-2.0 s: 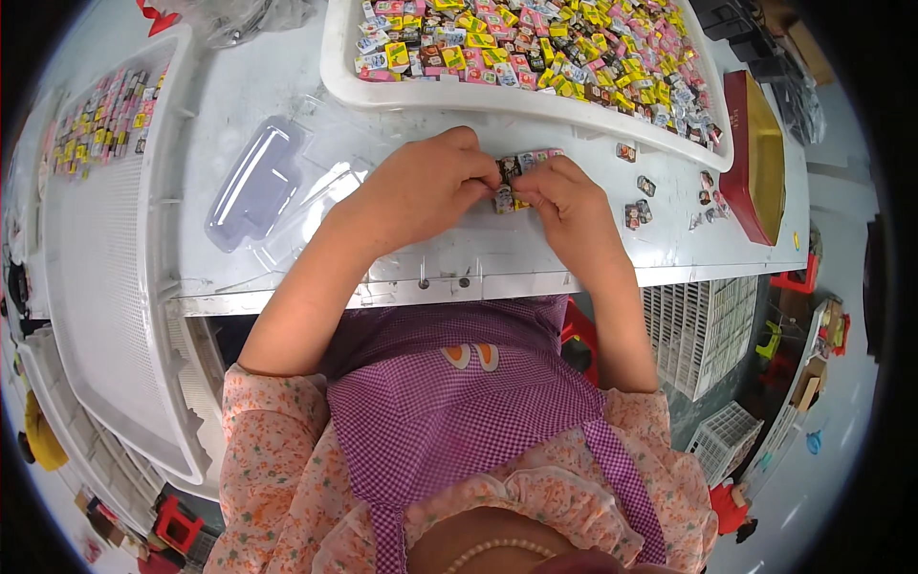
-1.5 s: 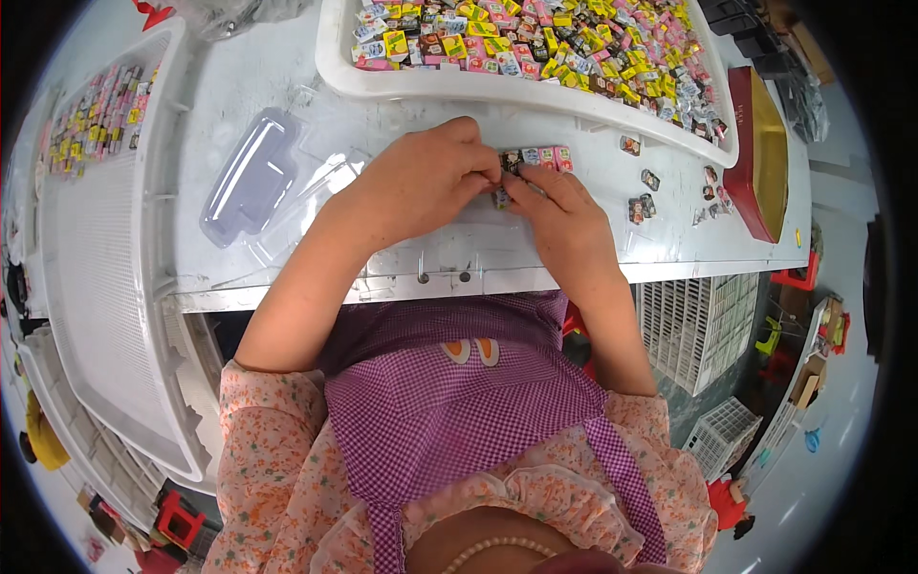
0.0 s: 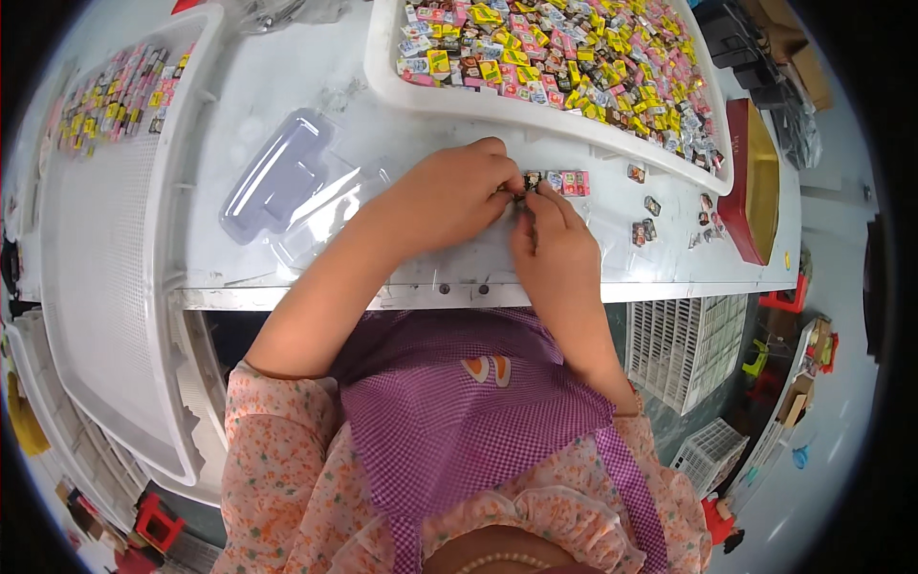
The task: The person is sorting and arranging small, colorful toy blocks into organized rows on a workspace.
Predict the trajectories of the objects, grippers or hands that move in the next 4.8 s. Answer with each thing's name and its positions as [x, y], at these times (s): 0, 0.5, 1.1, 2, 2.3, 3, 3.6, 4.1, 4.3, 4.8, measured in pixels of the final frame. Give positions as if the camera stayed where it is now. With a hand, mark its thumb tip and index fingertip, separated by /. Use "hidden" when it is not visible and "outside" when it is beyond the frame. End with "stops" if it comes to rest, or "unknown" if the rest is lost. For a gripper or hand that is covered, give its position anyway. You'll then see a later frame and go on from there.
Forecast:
left hand: [501, 200]/[508, 190] [500, 196]/[506, 190] [493, 196]/[503, 189] [496, 198]/[505, 189] [498, 200]/[508, 189] [498, 196]/[506, 190] [488, 209]/[513, 208] [490, 210]/[508, 207] [492, 206]/[518, 197] [488, 207]/[521, 191]
right hand: [521, 218]/[528, 197] [526, 226]/[526, 198] [522, 222]/[525, 199] [517, 226]/[521, 204] [525, 224]/[530, 204] [523, 224]/[521, 210] [546, 227]/[551, 215] [556, 197]/[561, 184] [554, 193]/[564, 184] [560, 189]/[567, 186]

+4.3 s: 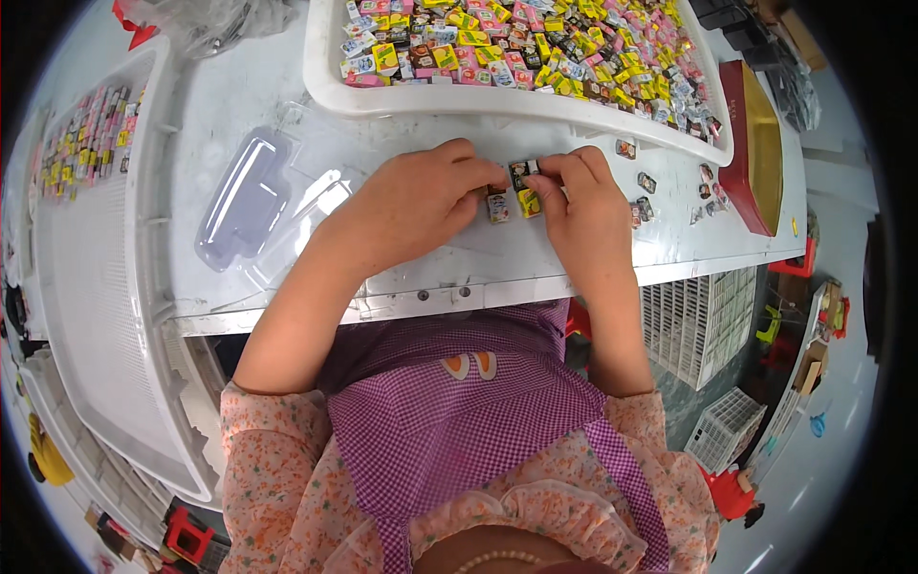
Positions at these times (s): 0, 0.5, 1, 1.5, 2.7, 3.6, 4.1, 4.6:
small white block: hidden hidden hidden hidden hidden [618, 197] [583, 197] [536, 194]
left hand: [468, 199]/[496, 186] [465, 200]/[500, 179] [470, 201]/[501, 174] [466, 200]/[498, 175] [463, 194]/[497, 170] [453, 127]/[475, 144] [468, 141]/[480, 140] [468, 146]/[480, 142]
right hand: [536, 178]/[545, 167] [542, 172]/[550, 168] [546, 178]/[545, 167] [580, 185]/[578, 163] [542, 209]/[534, 172] [630, 181]/[610, 154] [589, 190]/[592, 156] [542, 201]/[545, 169]

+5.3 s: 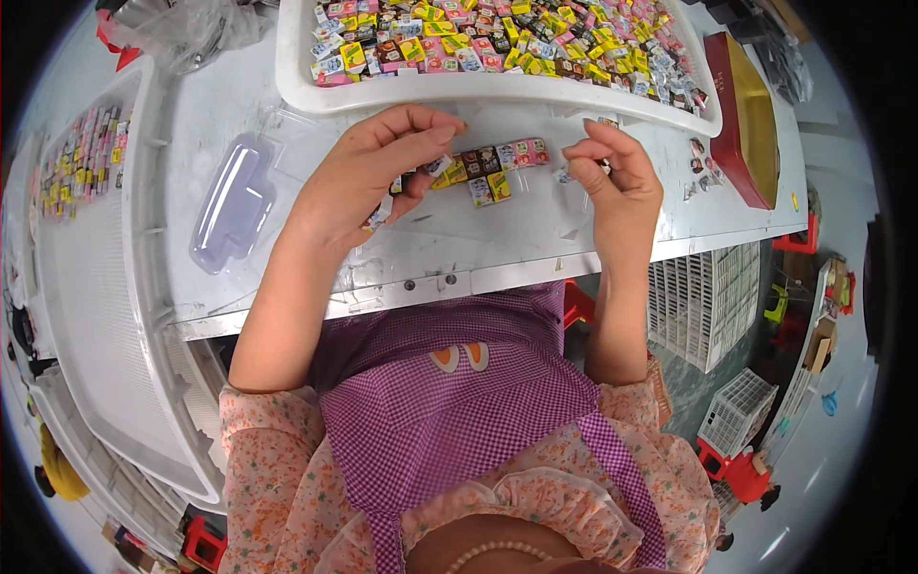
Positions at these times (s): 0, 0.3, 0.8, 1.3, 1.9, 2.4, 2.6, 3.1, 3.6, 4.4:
clear blister tray of colorful blocks: [483, 169] [483, 169] [483, 169] [483, 169] [483, 169] [472, 161] [475, 158] [469, 149] [480, 168] [92, 175]
handful of brown and white blocks: [397, 187] [399, 185] [399, 187] [400, 181] [501, 221] [568, 253] [584, 232] [578, 212] [599, 201] [595, 193]
small white block: [565, 175] [518, 190] [516, 181] [516, 181] [516, 181] [516, 181] [516, 181] [514, 162] [520, 188] hidden
left hand: [447, 134]/[457, 134] [445, 135]/[456, 133] [446, 135]/[459, 135] [441, 128]/[457, 130] [511, 215]/[516, 186] [432, 204]/[442, 137] [437, 195]/[449, 136] [445, 192]/[446, 115] [418, 170]/[420, 130] [46, 160]/[61, 150]
right hand: [560, 167]/[571, 126] [513, 182]/[511, 150] [524, 198]/[529, 153] [562, 195]/[564, 146] [504, 188]/[428, 189] [585, 221]/[551, 231] [603, 205]/[571, 211] [593, 181]/[566, 189] [615, 180]/[595, 177] [612, 171]/[600, 166]

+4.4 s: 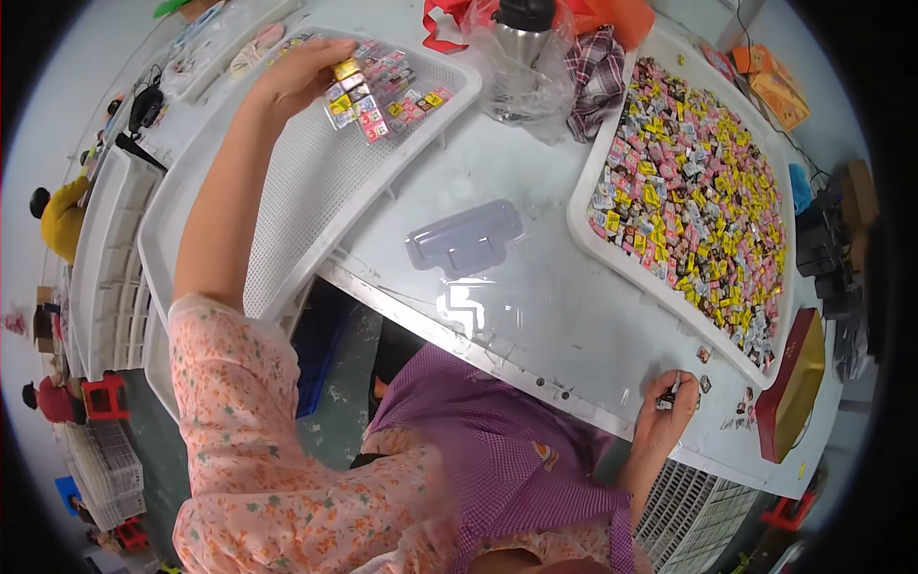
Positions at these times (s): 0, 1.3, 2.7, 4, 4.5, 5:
clear blister tray of colorful blocks: [357, 99] [427, 112] stops
clear blister tray: hidden [512, 284] [611, 349] [599, 349] [606, 341] [606, 341]
handful of brown and white blocks: [668, 395] [653, 403] [666, 371] [601, 351] [606, 345] [606, 345]
left hand: [349, 46]/[358, 53] [516, 371]/[550, 335] [586, 334]/[618, 325] [569, 362]/[586, 344] [572, 333]/[589, 318] [568, 326]/[579, 321]
right hand: [687, 385]/[682, 379] [665, 386]/[667, 368] [688, 358]/[678, 339] [614, 351]/[619, 342] [628, 354]/[635, 343] [623, 358]/[633, 347]

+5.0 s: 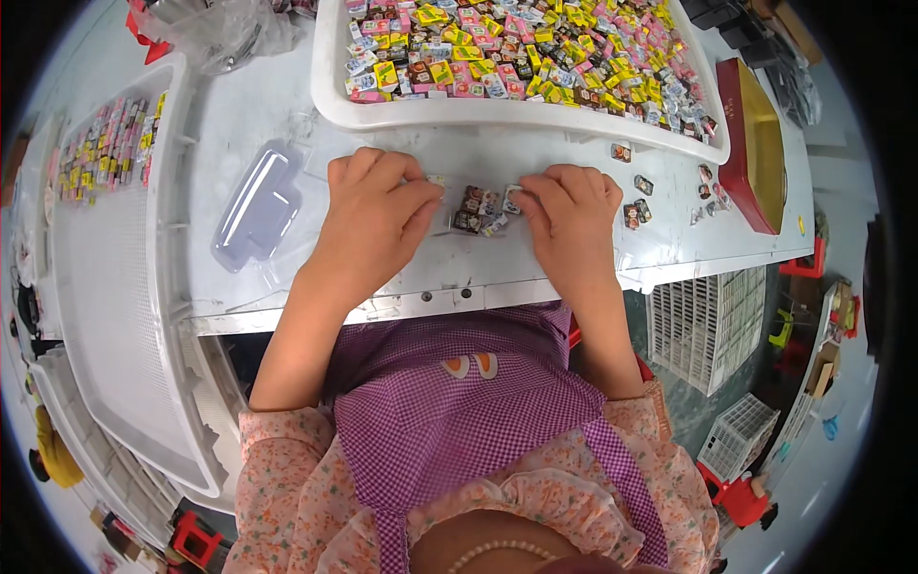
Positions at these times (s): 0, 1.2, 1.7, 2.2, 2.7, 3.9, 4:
handful of yellow blocks: hidden hidden [629, 76] [595, 27] hidden [552, 184] [551, 184]
handful of pink and white blocks: hidden hidden hidden hidden outside [455, 192] [452, 192]
left hand: [427, 209]/[433, 197] [429, 206]/[436, 192] [440, 130]/[450, 87] [455, 8]/outside outside [449, 179]/[448, 176] [449, 180]/[446, 176]
right hand: [521, 203]/[524, 184] [588, 94]/[591, 66] [630, 70]/[617, 51] [601, 11]/outside [529, 38]/[532, 16] [533, 181]/[535, 154] [533, 181]/[534, 154]

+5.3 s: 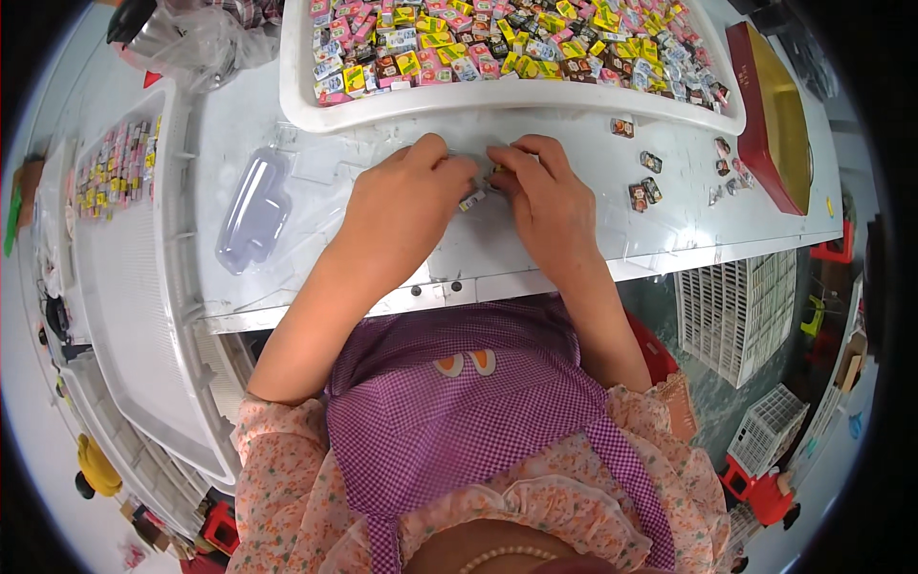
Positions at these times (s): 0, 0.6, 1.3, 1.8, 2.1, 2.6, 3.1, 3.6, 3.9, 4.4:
handful of yellow blocks: hidden [519, 164] [541, 166] [544, 163] stops
handful of pink and white blocks: hidden [437, 165] [418, 155] [377, 155] [460, 152] [466, 158] [413, 163] [394, 172] [382, 178] [365, 188]
left hand: [454, 191]/[464, 177] [452, 180]/[450, 160] [438, 162]/[448, 138] [399, 158]/[404, 129] [475, 164]/[478, 144] [471, 166]/[473, 156] [443, 178]/[449, 156] [448, 217]/[452, 189] [481, 224]/[464, 207] [397, 179]/[388, 186]
right hand: [506, 176]/[496, 154] [513, 173]/[508, 146] [520, 166]/[522, 139] [523, 160]/[525, 135] stops

